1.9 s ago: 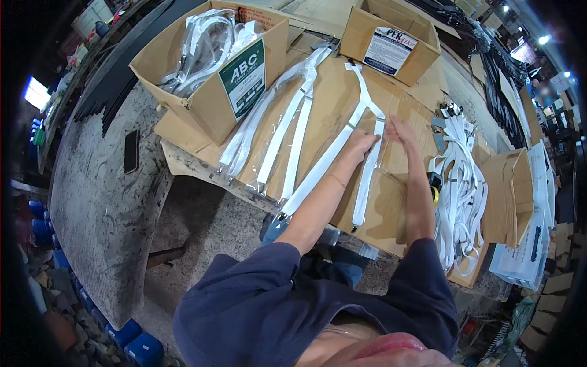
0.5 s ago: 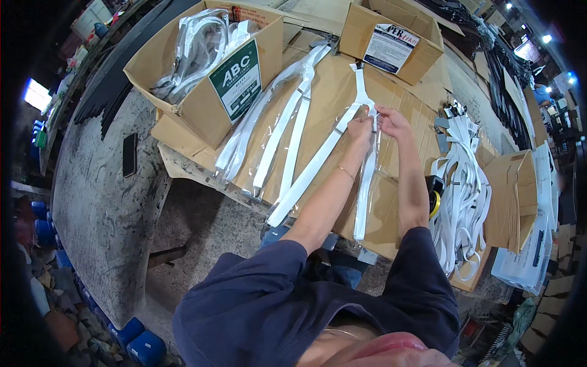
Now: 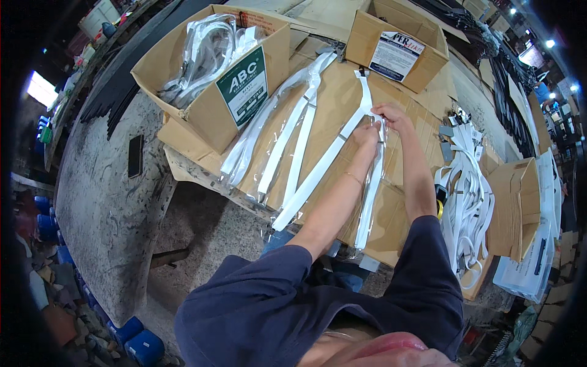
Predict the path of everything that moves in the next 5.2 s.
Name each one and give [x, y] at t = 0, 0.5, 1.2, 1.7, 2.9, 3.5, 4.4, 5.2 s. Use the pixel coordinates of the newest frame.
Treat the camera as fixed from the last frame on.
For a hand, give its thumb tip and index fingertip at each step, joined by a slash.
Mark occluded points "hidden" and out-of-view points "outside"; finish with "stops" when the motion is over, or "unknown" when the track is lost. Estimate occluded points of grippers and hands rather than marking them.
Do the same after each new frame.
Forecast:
white Y-shaped suspenders in clear plastic sleeves: [365, 110] [365, 108] [365, 113] [374, 114] [458, 224] [448, 247] [450, 253] hidden
left hand: [380, 123]/[378, 128] [372, 112]/[371, 110] [357, 114]/[353, 115] [368, 107]/[367, 108] [471, 224]/[466, 206] [457, 241]/[468, 202] [456, 261]/[463, 237] unknown
right hand: [370, 109]/[370, 109] [373, 109]/[371, 108] [376, 115]/[371, 108] [383, 123]/[384, 113] [480, 220]/[480, 207] [462, 257]/[466, 243] [461, 246]/[461, 240] unknown

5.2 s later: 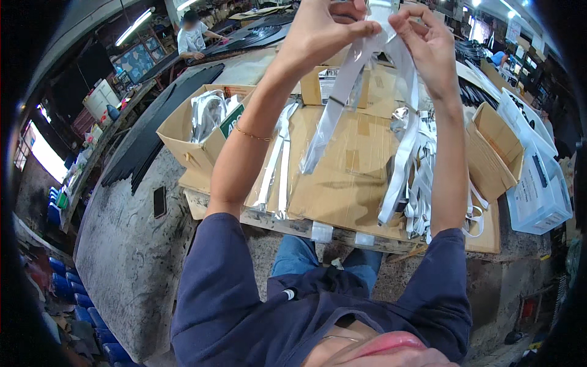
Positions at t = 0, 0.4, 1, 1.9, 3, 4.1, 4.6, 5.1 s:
white Y-shaped suspenders in clear plastic sleeves: [379, 41] [367, 94] [363, 102] [360, 107] [351, 39] [343, 80] [339, 110] [344, 132]
left hand: [374, 22]/[360, 11] [366, 77]/[357, 67] [365, 95]/[358, 74] [362, 93]/[357, 72] [338, 16]/outside [342, 55]/[339, 38] [337, 99]/[362, 69] [327, 122]/[343, 113]
right hand: [395, 20]/[394, 18] [372, 76]/[377, 78] [380, 93]/[386, 92] [373, 105]/[371, 97] [367, 108]/[358, 87] [349, 65]/[355, 42] [345, 102]/[344, 55] [349, 126]/[335, 72]

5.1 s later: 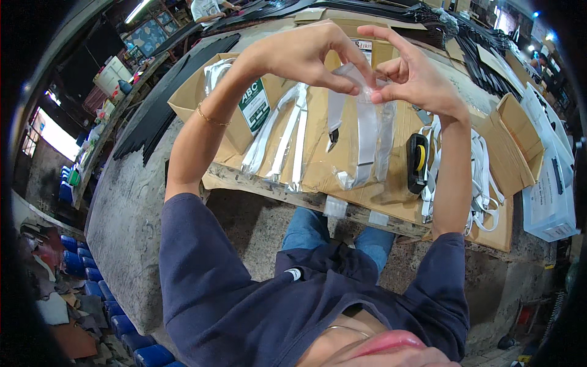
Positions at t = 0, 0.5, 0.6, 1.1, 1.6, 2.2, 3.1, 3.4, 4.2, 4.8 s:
white Y-shaped suspenders in clear plastic sleeves: [367, 106] [358, 110] [356, 111] [354, 124] [347, 131] [350, 138] [338, 142] [347, 99] [315, 168] [312, 165]
left hand: [349, 93]/[367, 85] [340, 92]/[348, 91] [345, 93]/[352, 91] [335, 110]/[340, 109] [341, 124]/[346, 109] [335, 125]/[334, 121] [316, 124]/[317, 119] [313, 64]/[315, 55] [289, 172]/[289, 170] [304, 182]/[305, 177]
right hand: [373, 99]/[359, 40] [362, 105]/[366, 85] [361, 107]/[364, 97] [354, 115]/[355, 92] [354, 117]/[358, 111] [350, 126]/[355, 114] [425, 177]/[422, 181] [426, 176]/[425, 177] [421, 208]/[423, 187] [316, 176]/[316, 173]

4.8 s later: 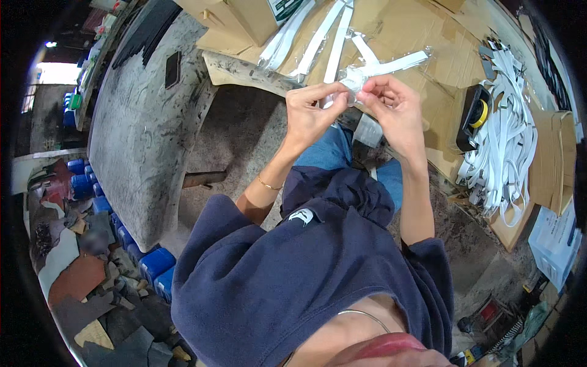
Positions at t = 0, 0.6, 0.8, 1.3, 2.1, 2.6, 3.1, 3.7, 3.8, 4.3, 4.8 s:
white Y-shaped suspenders in clear plastic sleeves: [358, 77] [355, 75] [355, 75] [360, 75] [373, 76] [408, 34] [422, 48] outside outside outside [456, 3]
left hand: [342, 96]/[344, 90] [345, 100]/[347, 93] [347, 102]/[349, 96] [352, 101]/[353, 94] [365, 76]/[359, 56] [400, 31]/[382, 16] [416, 29]/[413, 31] [453, 8]/outside outside outside outside
right hand: [361, 94]/[363, 89] [360, 98]/[355, 86] [363, 99]/[357, 88] [367, 102]/[362, 88] [378, 72]/[377, 61] [416, 26]/[415, 19] [435, 40]/[434, 30] outside unknown

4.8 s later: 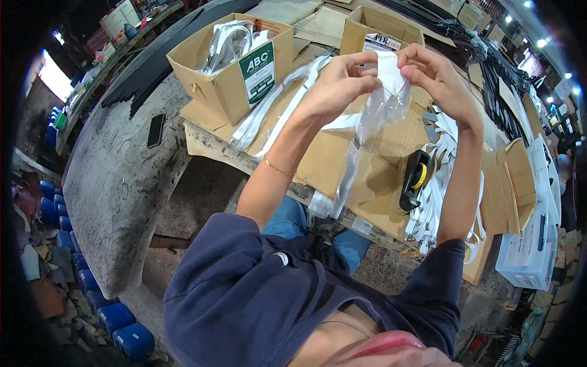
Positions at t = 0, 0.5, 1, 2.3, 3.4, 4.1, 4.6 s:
white Y-shaped suspenders in clear plastic sleeves: [385, 92] [386, 106] [385, 122] [395, 129] [465, 78] [469, 99] [476, 95]
left hand: [379, 83]/[389, 66] [377, 94]/[369, 90] [376, 104]/[374, 102] [406, 111]/[401, 113] [475, 57]/[466, 60] [481, 94]/[475, 92] [459, 103]/[454, 93]
right hand: [402, 75]/[399, 70] [396, 87]/[397, 78] [394, 106]/[399, 99] [419, 114]/[417, 103] [486, 67]/[493, 56] [497, 97]/[494, 68] [489, 82]/[505, 60]

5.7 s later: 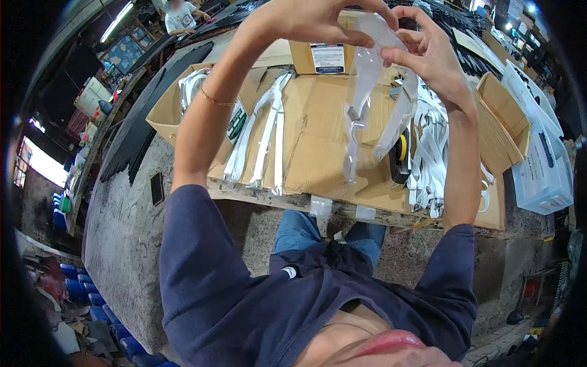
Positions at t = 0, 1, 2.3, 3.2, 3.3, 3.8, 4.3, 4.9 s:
white Y-shaped suspenders in clear plastic sleeves: [378, 66] [361, 99] [344, 111] [279, 156] [276, 177] [282, 193] [290, 196] [284, 186]
left hand: [373, 36]/[390, 16] [354, 77]/[356, 71] [327, 98]/[321, 93] [265, 166]/[269, 169] [268, 186]/[272, 189] [280, 203]/[284, 207] [291, 207]/[294, 211] [293, 206]/[296, 212]
right hand: [383, 52]/[388, 15] [365, 83]/[374, 68] [337, 91]/[336, 68] [408, 165]/[408, 170] [413, 159]/[412, 163] [409, 183]/[413, 176] [386, 192]/[386, 177] [296, 199]/[296, 196]

